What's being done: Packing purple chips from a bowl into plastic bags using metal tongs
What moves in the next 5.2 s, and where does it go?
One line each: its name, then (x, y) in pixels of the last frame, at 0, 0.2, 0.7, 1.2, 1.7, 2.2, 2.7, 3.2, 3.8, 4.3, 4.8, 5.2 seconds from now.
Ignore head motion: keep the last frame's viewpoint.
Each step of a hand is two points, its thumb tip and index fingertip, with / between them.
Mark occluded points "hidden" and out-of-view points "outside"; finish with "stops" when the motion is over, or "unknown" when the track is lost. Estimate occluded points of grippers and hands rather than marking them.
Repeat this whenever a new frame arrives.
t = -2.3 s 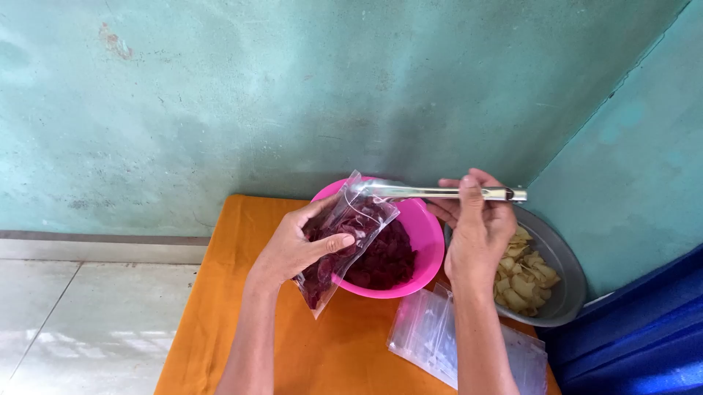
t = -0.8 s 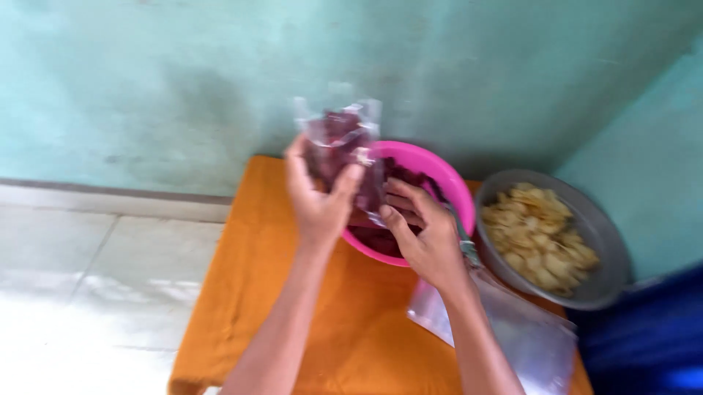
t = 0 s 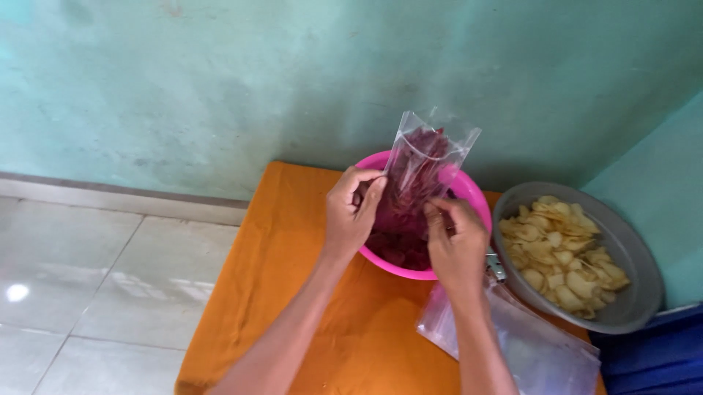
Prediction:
clear plastic bag filled with purple chips: (416, 178) (418, 183) (423, 181) (419, 179) (448, 161) (397, 181) (303, 143) (307, 149) (304, 141) stops
pink bowl of purple chips: (420, 217) (420, 217) (420, 217) (420, 217) (420, 217) (420, 217) (416, 214) (412, 213) (416, 212) (416, 212) (429, 210) (443, 206)
gray bowl of yellow chips: (577, 258) (577, 258) (577, 258) (577, 258) (577, 258) (577, 258) (577, 258) (577, 258) (577, 258) (577, 258) (591, 263) (601, 284)
left hand: (385, 178)/(386, 174) (382, 181)/(386, 181) (389, 185)/(390, 186) (382, 184)/(388, 187) (391, 202)/(396, 199) (392, 198)/(390, 165) (274, 151)/(289, 139) (281, 148)/(287, 140) (279, 160)/(276, 142) (357, 175)/(354, 162) (368, 185)/(379, 171) (380, 183)/(389, 169)
right hand: (428, 203)/(430, 201) (438, 198)/(430, 204) (441, 201)/(431, 207) (445, 201)/(436, 202) (462, 202)/(443, 197) (424, 215)/(409, 206) (361, 252)/(362, 239) (332, 207)/(338, 189) (316, 175)/(318, 168) (431, 210)/(430, 196) (528, 292)/(527, 279) (529, 315)/(528, 304)

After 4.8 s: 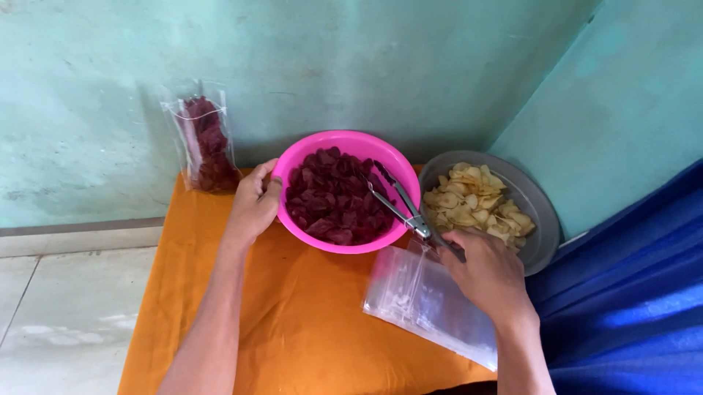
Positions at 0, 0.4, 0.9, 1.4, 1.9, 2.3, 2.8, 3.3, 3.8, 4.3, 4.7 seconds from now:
clear plastic zip bag: hidden hidden hidden hidden (337, 260) (283, 266) (291, 262) (278, 244) (271, 272) (289, 291) (281, 275)
gray bowl of yellow chips: (489, 213) (496, 230) stops
left hand: (280, 176)/(290, 159) (292, 172)/(301, 155) (303, 169)/(309, 157) (345, 193)/(349, 182) (310, 186)/(365, 173) (266, 190)/(323, 142) (301, 183)/(336, 163) (292, 192)/(315, 158) (317, 220)/(342, 174) (340, 232)/(368, 195) (341, 221)/(370, 200)
right hand: (444, 250)/(443, 237) (446, 270)/(446, 260) (425, 287)/(393, 256) (444, 310)/(411, 282) (397, 233)/(387, 226) (337, 180)/(326, 177) (347, 198)/(344, 176) (324, 221)/(340, 173) (321, 249)/(315, 237) (332, 256)/(305, 265) (327, 255)/(300, 260)

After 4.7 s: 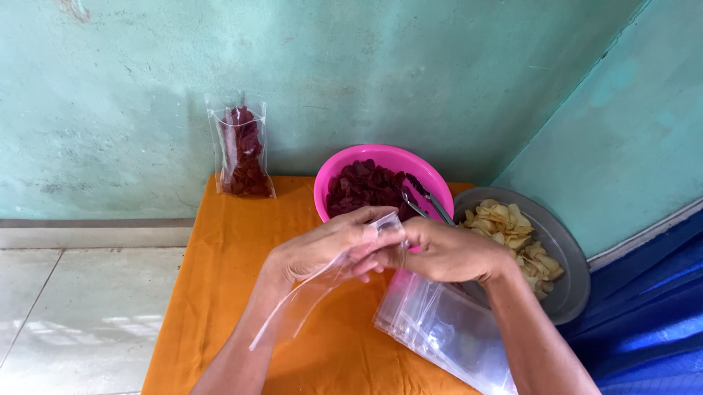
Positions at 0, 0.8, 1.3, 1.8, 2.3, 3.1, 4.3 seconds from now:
clear plastic zip bag: (321, 280) (362, 222) (384, 194) (378, 197) (372, 203) (332, 210) (334, 216)
left hand: (378, 233)/(402, 217) (308, 170)/(324, 175) (322, 173)/(317, 165) (326, 176)/(315, 170) (307, 171)/(305, 179) (277, 176)/(273, 136) (270, 160)/(282, 170)
right hand: (368, 263)/(342, 267) (408, 220)/(383, 195) (427, 209)/(413, 176) (413, 220)/(399, 186) (410, 232)/(388, 199) (360, 265)/(342, 231) (367, 259)/(351, 225)

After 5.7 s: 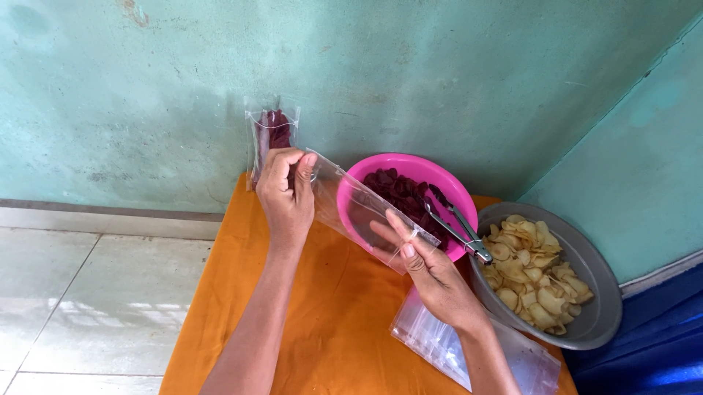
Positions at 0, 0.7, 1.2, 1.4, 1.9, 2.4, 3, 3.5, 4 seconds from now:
clear plastic zip bag: (366, 211) (380, 215) (380, 213) (380, 214) (379, 211) (379, 214) (374, 216) (385, 219) (347, 200)
left hand: (309, 156)/(309, 162) (323, 165)/(322, 174) (316, 162)/(319, 168) (320, 165)/(322, 170) (322, 165)/(310, 183) (313, 164)/(308, 183) (318, 161)/(326, 164) (405, 292)/(417, 176) (380, 227)/(367, 162)
right hand: (404, 247)/(387, 209) (422, 243)/(406, 207) (420, 239)/(403, 204) (420, 237)/(404, 203) (419, 237)/(405, 202) (417, 238)/(400, 204) (416, 240)/(400, 205) (432, 207)/(403, 195) (475, 237)/(475, 213)

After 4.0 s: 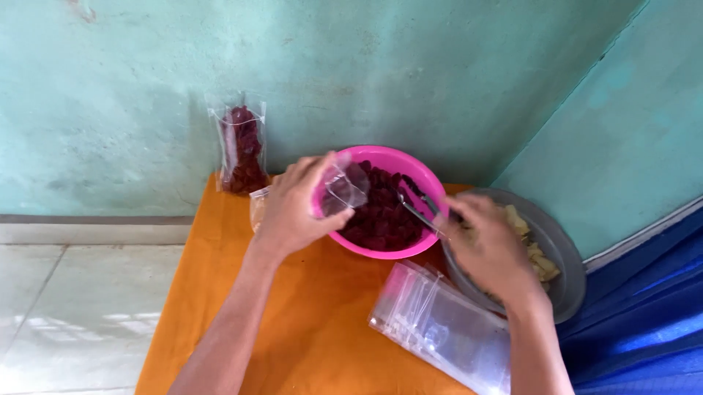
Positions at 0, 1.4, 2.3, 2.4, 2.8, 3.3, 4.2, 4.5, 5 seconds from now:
metal tongs: (421, 206) (427, 163) (447, 164) (445, 163) (410, 170) (424, 165) (422, 170) stops
clear plastic zip bag: (316, 195) (315, 186) (303, 185) (304, 185) (302, 188) (296, 183) (302, 186) stops
left hand: (351, 220)/(334, 156) (342, 212)/(309, 155) (338, 206)/(300, 150) (339, 209)/(302, 149) (340, 211)/(305, 151) (326, 202)/(278, 138) (330, 206)/(299, 152) stops
right hand: (443, 224)/(442, 201) (418, 169)/(438, 162) (474, 167)/(481, 167) (471, 168)/(478, 164) (422, 173)/(436, 163) (425, 170)/(445, 163) (417, 178)/(435, 166) (422, 176)/(444, 164) (414, 175)/(434, 164)

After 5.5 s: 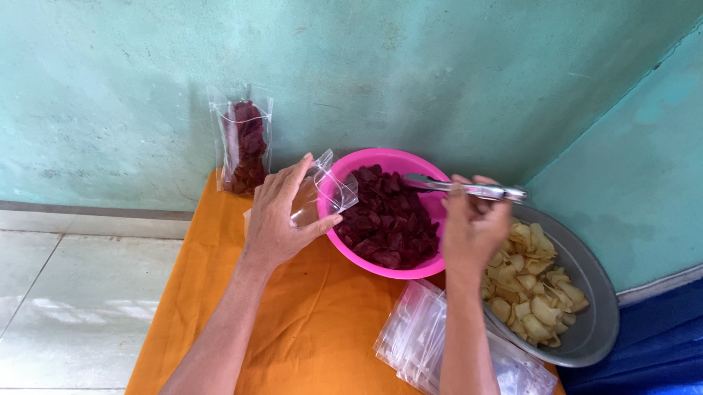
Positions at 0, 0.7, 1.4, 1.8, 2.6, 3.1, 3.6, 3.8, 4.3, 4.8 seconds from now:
metal tongs: (464, 188) (464, 184) (423, 192) (449, 189) (447, 186) (493, 193) (498, 203) (505, 200) (459, 181) (390, 162)
clear plastic zip bag: (310, 195) (294, 192) (303, 202) (302, 202) (279, 187) (307, 198) (311, 202) (314, 204) (300, 194) (298, 195)
left hand: (341, 221)/(310, 157) (322, 200)/(296, 150) (333, 214)/(304, 157) (334, 217)/(303, 153) (290, 195)/(243, 141) (329, 212)/(291, 151) (335, 220)/(297, 155) (341, 225)/(304, 157) (326, 209)/(285, 146) (324, 208)/(286, 149)
right hand: (456, 184)/(477, 180) (476, 183)/(495, 181) (415, 192)/(435, 184) (449, 189)/(469, 185) (452, 184)/(472, 181) (480, 191)/(508, 184) (490, 199)/(509, 188) (503, 196)/(523, 187) (473, 180)/(492, 177) (375, 166)/(402, 159)

